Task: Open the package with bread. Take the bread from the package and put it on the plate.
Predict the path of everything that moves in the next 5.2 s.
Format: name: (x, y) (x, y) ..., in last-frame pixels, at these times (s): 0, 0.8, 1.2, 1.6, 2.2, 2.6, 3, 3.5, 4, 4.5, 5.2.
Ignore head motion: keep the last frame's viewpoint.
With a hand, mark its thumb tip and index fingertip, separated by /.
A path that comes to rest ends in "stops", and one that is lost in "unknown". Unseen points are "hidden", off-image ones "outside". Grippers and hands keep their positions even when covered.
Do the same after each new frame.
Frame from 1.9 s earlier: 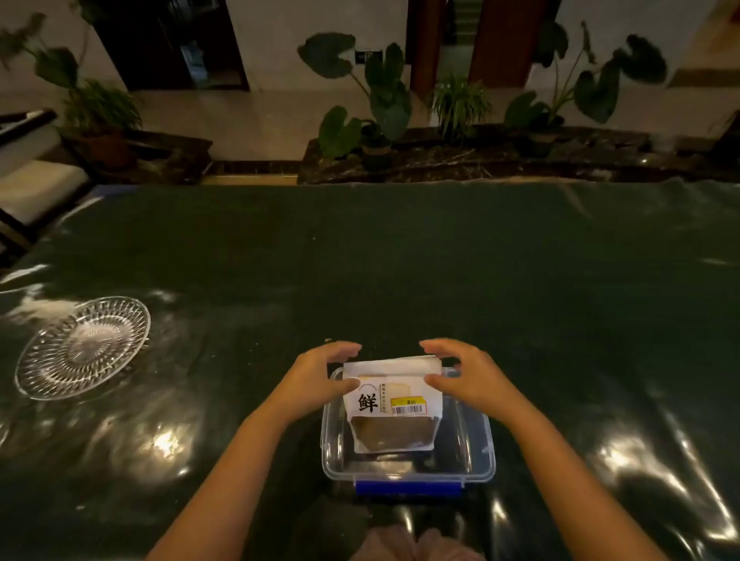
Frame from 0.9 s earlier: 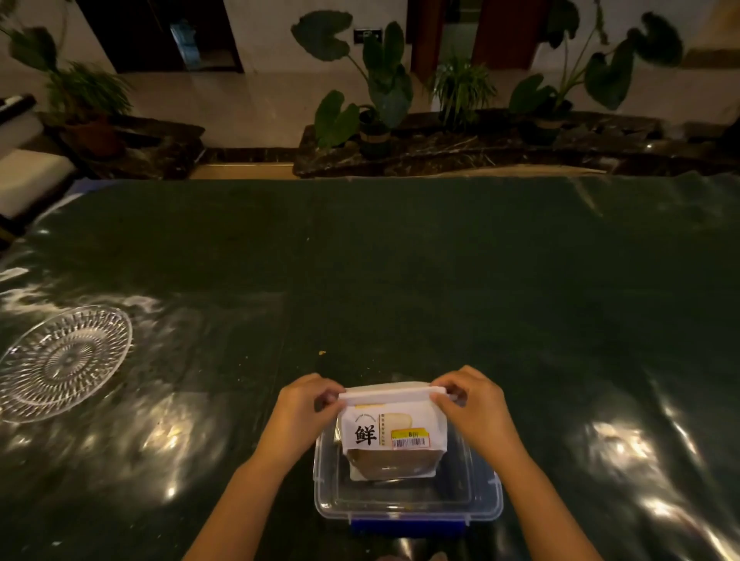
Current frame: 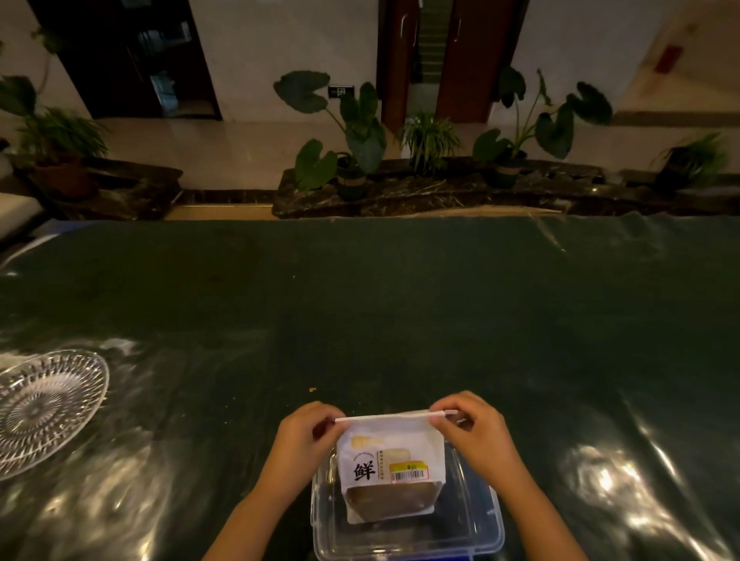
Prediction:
pair of bread slices: hidden hidden hidden hidden hidden (376, 515) (376, 515) (376, 515) (376, 515) (376, 515) (370, 497)
left hand: (349, 423)/(355, 422) (360, 409)/(364, 403) (368, 415)/(377, 404) (372, 413)/(367, 373) (383, 486)/(392, 465) outside/(390, 544) outside/(394, 554) (368, 460)/(360, 465) (376, 426)/(348, 447) (334, 445)/(341, 454) (340, 459)/(346, 469)
right hand: (429, 417)/(430, 414) (416, 408)/(416, 406) (416, 400)/(414, 398) (418, 395)/(416, 400) (414, 406)/(405, 403) (412, 368)/(406, 366) (388, 434)/(384, 429) (431, 483)/(433, 433) (372, 509)/(370, 463) (359, 459)/(350, 443) (388, 470)/(385, 452)

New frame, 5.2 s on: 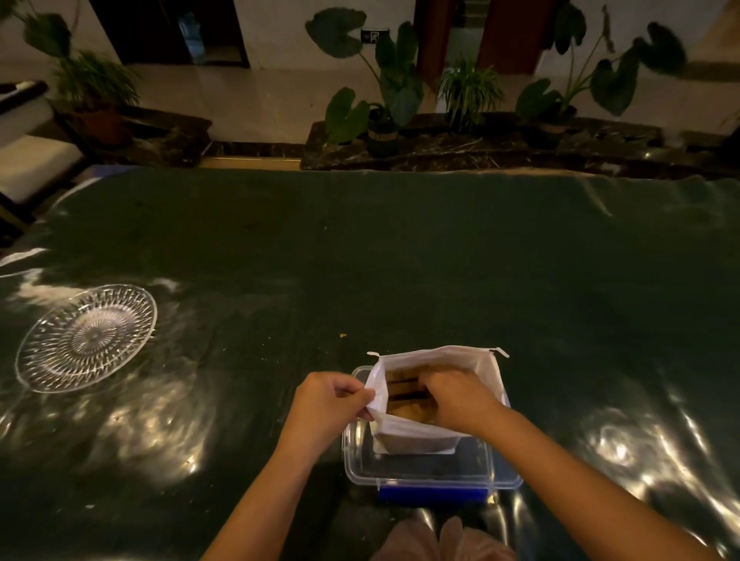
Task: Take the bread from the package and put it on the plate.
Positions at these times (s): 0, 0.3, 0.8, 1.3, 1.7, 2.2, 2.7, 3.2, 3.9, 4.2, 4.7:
pair of bread slices: (416, 413) (419, 417) (426, 419) (487, 407) (654, 369) (514, 350) outside outside outside (5, 274) (75, 272)
left hand: (376, 391)/(382, 399) (377, 394)/(386, 401) (376, 387)/(384, 392) (428, 389)/(405, 300) (456, 330)/(467, 311) (366, 332)/(363, 304) (49, 424)/(50, 404) outside outside (37, 292)/(42, 279) (90, 290)/(91, 274)
right hand: (417, 408)/(414, 393) (426, 401)/(422, 393) (434, 398)/(421, 387) (471, 354)/(459, 345) (522, 299)/(505, 266) (448, 310)/(439, 257) (133, 389)/(146, 324) outside (35, 289)/(63, 267) (77, 286)/(100, 270) (123, 285)/(140, 274)

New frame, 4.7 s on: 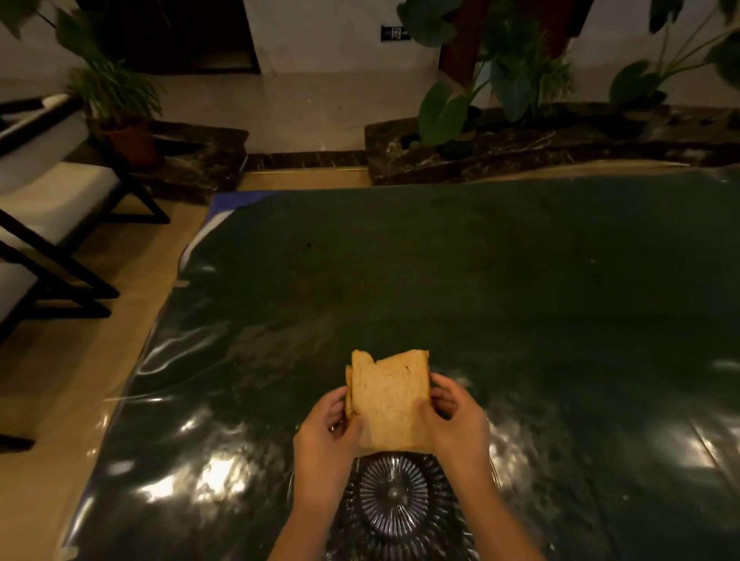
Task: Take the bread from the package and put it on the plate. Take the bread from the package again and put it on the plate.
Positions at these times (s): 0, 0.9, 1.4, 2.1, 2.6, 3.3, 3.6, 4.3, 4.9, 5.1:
pair of bread slices: (390, 401) (388, 402) (392, 439) (394, 453) stops
left hand: (363, 413)/(348, 382) (364, 414)/(352, 390) (369, 480)/(370, 450) (366, 462)/(360, 431) (368, 464)/(347, 428) outside unknown
right hand: (417, 399)/(427, 373) (417, 407)/(422, 385) (426, 466)/(432, 443) (430, 458)/(428, 426) (438, 463)/(447, 430) outside unknown

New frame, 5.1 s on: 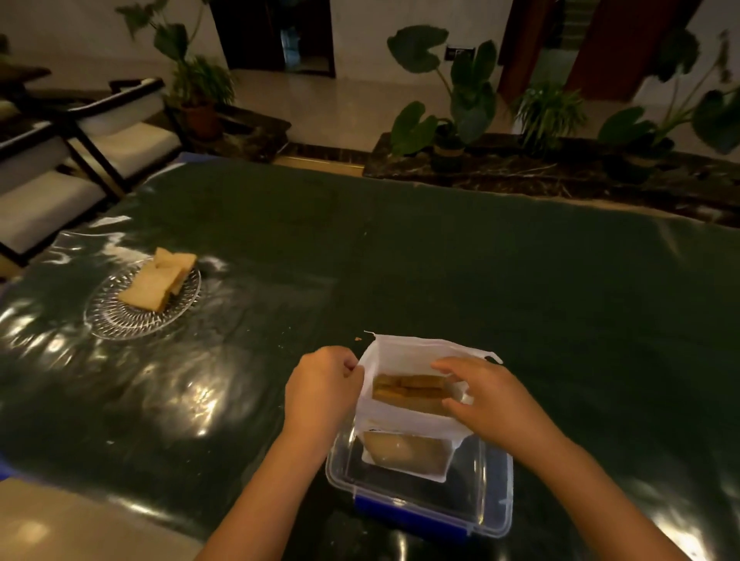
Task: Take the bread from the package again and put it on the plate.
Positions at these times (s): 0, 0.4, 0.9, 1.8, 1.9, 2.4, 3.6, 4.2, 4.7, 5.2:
pair of bread slices: (410, 400) (410, 400) (394, 408) (413, 401) (419, 396) (442, 350) outside (24, 311) (101, 296) (119, 292)
left hand: (359, 365)/(363, 377) (362, 373)/(365, 386) (363, 375)/(368, 382) (368, 373)/(371, 384) (370, 370)/(373, 376) (419, 361)/(417, 294) outside (15, 304)/(20, 285) (95, 294)/(105, 282) (114, 293)/(123, 280)
right hand: (440, 395)/(427, 353) (408, 411)/(394, 377) (394, 406)/(397, 391) (410, 392)/(402, 381) (417, 389)/(406, 379) (448, 334)/(427, 316) outside (66, 309)/(78, 300) (126, 299)/(136, 293) (146, 297)/(148, 290)

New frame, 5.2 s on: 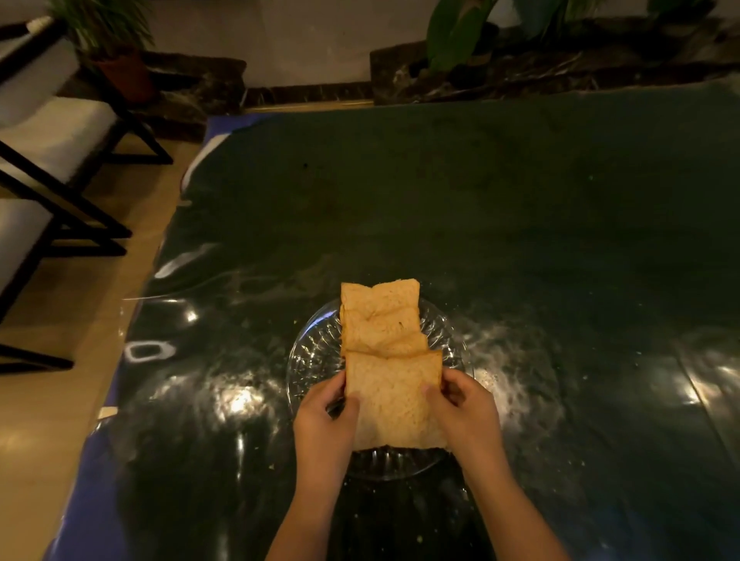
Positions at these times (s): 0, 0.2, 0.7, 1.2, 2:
pair of bread slices: (394, 396) (393, 400) (390, 403) (386, 424) (387, 415)
left hand: (358, 394)/(350, 364) (359, 392)/(350, 362) (351, 394)/(353, 369) (342, 422)/(352, 404) (342, 407)/(348, 386)
right hand: (422, 383)/(424, 371) (421, 386)/(420, 375) (416, 389)/(423, 379) (415, 412)/(422, 383) (422, 401)/(422, 375)

